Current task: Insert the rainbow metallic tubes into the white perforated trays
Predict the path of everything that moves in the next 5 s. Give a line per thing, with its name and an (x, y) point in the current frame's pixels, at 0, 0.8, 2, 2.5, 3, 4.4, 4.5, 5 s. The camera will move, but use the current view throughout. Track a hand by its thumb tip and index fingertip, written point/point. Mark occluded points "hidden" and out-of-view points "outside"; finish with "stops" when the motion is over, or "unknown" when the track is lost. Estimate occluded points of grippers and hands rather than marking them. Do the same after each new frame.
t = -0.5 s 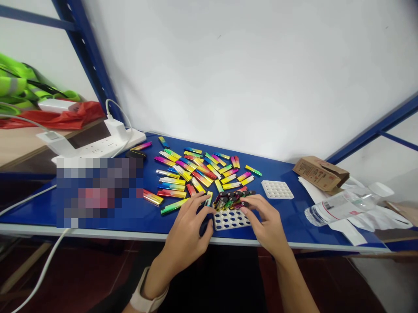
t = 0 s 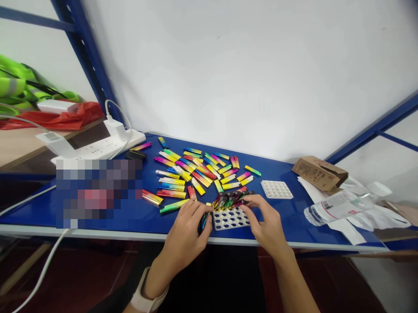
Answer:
blue and gold metallic tube: (203, 222) (207, 226) (260, 209) (264, 208) (270, 215) (244, 203) (243, 203) hidden
red and gold metallic tube: (192, 193) (192, 193) (192, 193) (192, 193) (192, 193) (192, 193) (194, 196) (201, 207)
left hand: (208, 217)/(213, 214) (202, 214)/(213, 209) (204, 214)/(210, 207) (205, 214)/(210, 209) (205, 215)/(210, 210) (204, 216)/(210, 210) (203, 215)/(209, 209) (198, 214)/(207, 206)
right hand: (244, 207)/(244, 200) (211, 244)/(207, 229) (254, 208)/(253, 206) (270, 203)/(256, 198) (270, 207)/(266, 223) (247, 208)/(245, 199) (246, 208)/(248, 196) (247, 216)/(246, 208)

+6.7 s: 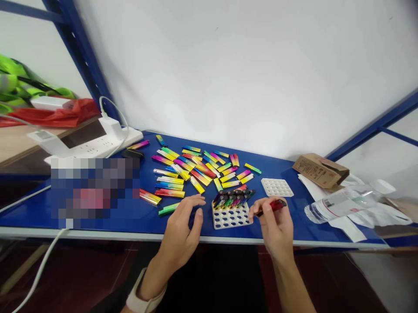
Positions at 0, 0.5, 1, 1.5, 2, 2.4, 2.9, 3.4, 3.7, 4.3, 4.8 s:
red and gold metallic tube: (269, 208) (269, 205) (269, 209) (269, 209) (263, 203) (260, 204) (251, 199) (249, 199) (249, 199) hidden hidden
green and gold metallic tube: (170, 209) (170, 209) (170, 209) (170, 209) (170, 209) (170, 209) (170, 209) (182, 207) (187, 210) (193, 215) (181, 209)
left hand: (199, 211)/(205, 204) (200, 211)/(205, 204) (200, 211)/(205, 203) (201, 212)/(206, 205) (200, 211)/(205, 204) (201, 211)/(206, 204) (201, 212)/(206, 204) (204, 216)/(209, 207) (203, 215)/(207, 208) (183, 211)/(194, 203) (170, 210)/(179, 201)
right hand: (266, 206)/(265, 207) (277, 195)/(262, 209) (270, 199)/(265, 213) (269, 201)/(265, 213) (258, 200)/(262, 200) (260, 202)/(261, 197) (255, 203)/(254, 195) (252, 204)/(254, 193) (251, 204)/(255, 192) (221, 227)/(212, 220) (189, 216)/(186, 205)

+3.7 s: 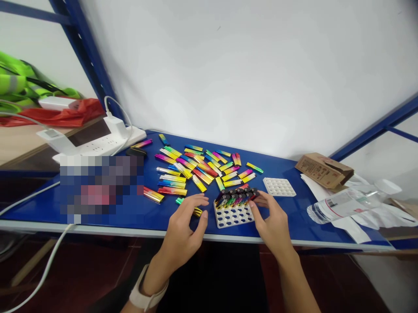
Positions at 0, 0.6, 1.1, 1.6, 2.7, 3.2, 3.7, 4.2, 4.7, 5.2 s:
green and gold metallic tube: (189, 207) (197, 211) (184, 206) (250, 206) (259, 214) (245, 215) (226, 210) (224, 202) stops
red and gold metallic tube: (172, 191) (172, 191) (172, 191) (172, 191) (172, 191) (172, 191) (172, 191) (189, 205) stops
left hand: (204, 213)/(209, 206) (185, 208)/(196, 200) (172, 207)/(181, 198) (200, 208)/(203, 205) (209, 214)/(213, 215) (209, 214)/(213, 215) (203, 210)/(208, 206) (199, 206)/(201, 199) (183, 204)/(190, 196) (175, 207)/(177, 192)
right hand: (253, 203)/(257, 191) (223, 224)/(213, 217) (191, 213)/(188, 203) (244, 208)/(242, 210) (261, 203)/(254, 220) (237, 218)/(239, 214) (226, 216)/(224, 208) (229, 213)/(231, 200) (197, 216)/(198, 216) (186, 207)/(195, 206)

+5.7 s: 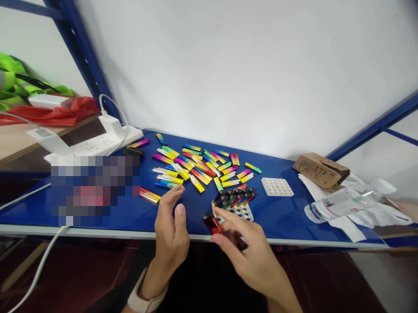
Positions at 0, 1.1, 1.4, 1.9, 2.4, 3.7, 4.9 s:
red and gold metallic tube: (216, 227) (249, 208) (249, 208) (255, 210) (258, 212) (236, 208) (232, 205)
silver and gold metallic tube: (197, 183) (197, 183) (197, 183) (197, 183) (197, 183) (200, 193) (199, 205)
left hand: (182, 206)/(183, 191) (200, 208)/(202, 201) (200, 208)/(202, 201) (200, 208)/(202, 202) (200, 209)/(203, 202) (207, 210)/(208, 196) (196, 206)/(202, 198)
right hand: (217, 238)/(214, 212) (251, 203)/(240, 198) (249, 204)/(239, 200) (264, 199)/(246, 217) (258, 200)/(254, 220) (236, 214)/(233, 204) (237, 215)/(241, 205)

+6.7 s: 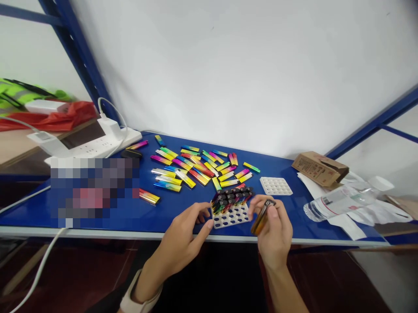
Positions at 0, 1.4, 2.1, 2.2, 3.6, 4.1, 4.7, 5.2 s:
silver and gold metallic tube: (262, 217) (261, 209) (246, 210) (244, 208) (237, 204) hidden hidden hidden
silver and gold metallic tube: (185, 178) (185, 178) (185, 178) (185, 178) (196, 191) (188, 204) (216, 225) (263, 204)
left hand: (210, 222)/(213, 207) (209, 220)/(213, 220) (209, 220)/(213, 220) (208, 220)/(212, 218) (205, 211)/(206, 197) (194, 208)/(201, 195) (205, 239)/(214, 225) (208, 217)/(210, 197)
right hand: (271, 207)/(259, 210) (262, 198)/(257, 215) (244, 209)/(245, 207) (244, 211)/(245, 208) (247, 207)/(247, 201) (249, 210)/(246, 207) (208, 240)/(203, 235) (261, 202)/(252, 203)

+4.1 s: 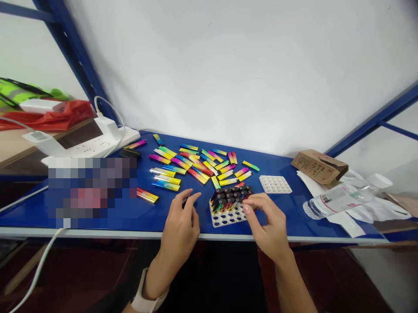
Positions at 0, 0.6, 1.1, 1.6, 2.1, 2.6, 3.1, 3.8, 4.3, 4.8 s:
silver and gold metallic tube: (187, 203) (214, 224) (261, 202) (264, 207) (265, 205) (250, 202) (246, 202) stops
blue and gold metallic tube: (166, 185) (166, 185) (166, 185) (166, 185) (166, 185) (166, 185) (166, 185) (166, 185) (177, 195) (194, 205)
left hand: (192, 208)/(200, 194) (203, 238)/(212, 224) (207, 216)/(208, 196) (206, 217)/(210, 213) (206, 216)/(210, 213) (205, 216)/(209, 214) (206, 216)/(210, 213) (201, 207)/(199, 193) (197, 206)/(197, 196) (196, 206)/(200, 195)
right hand: (248, 209)/(244, 206) (206, 239)/(201, 235) (260, 201)/(251, 202) (265, 195)/(259, 215) (267, 194)/(261, 212) (252, 205)/(254, 205) (246, 207)/(247, 201) (253, 206)/(252, 199) (255, 208)/(253, 206) (250, 212)/(247, 214)

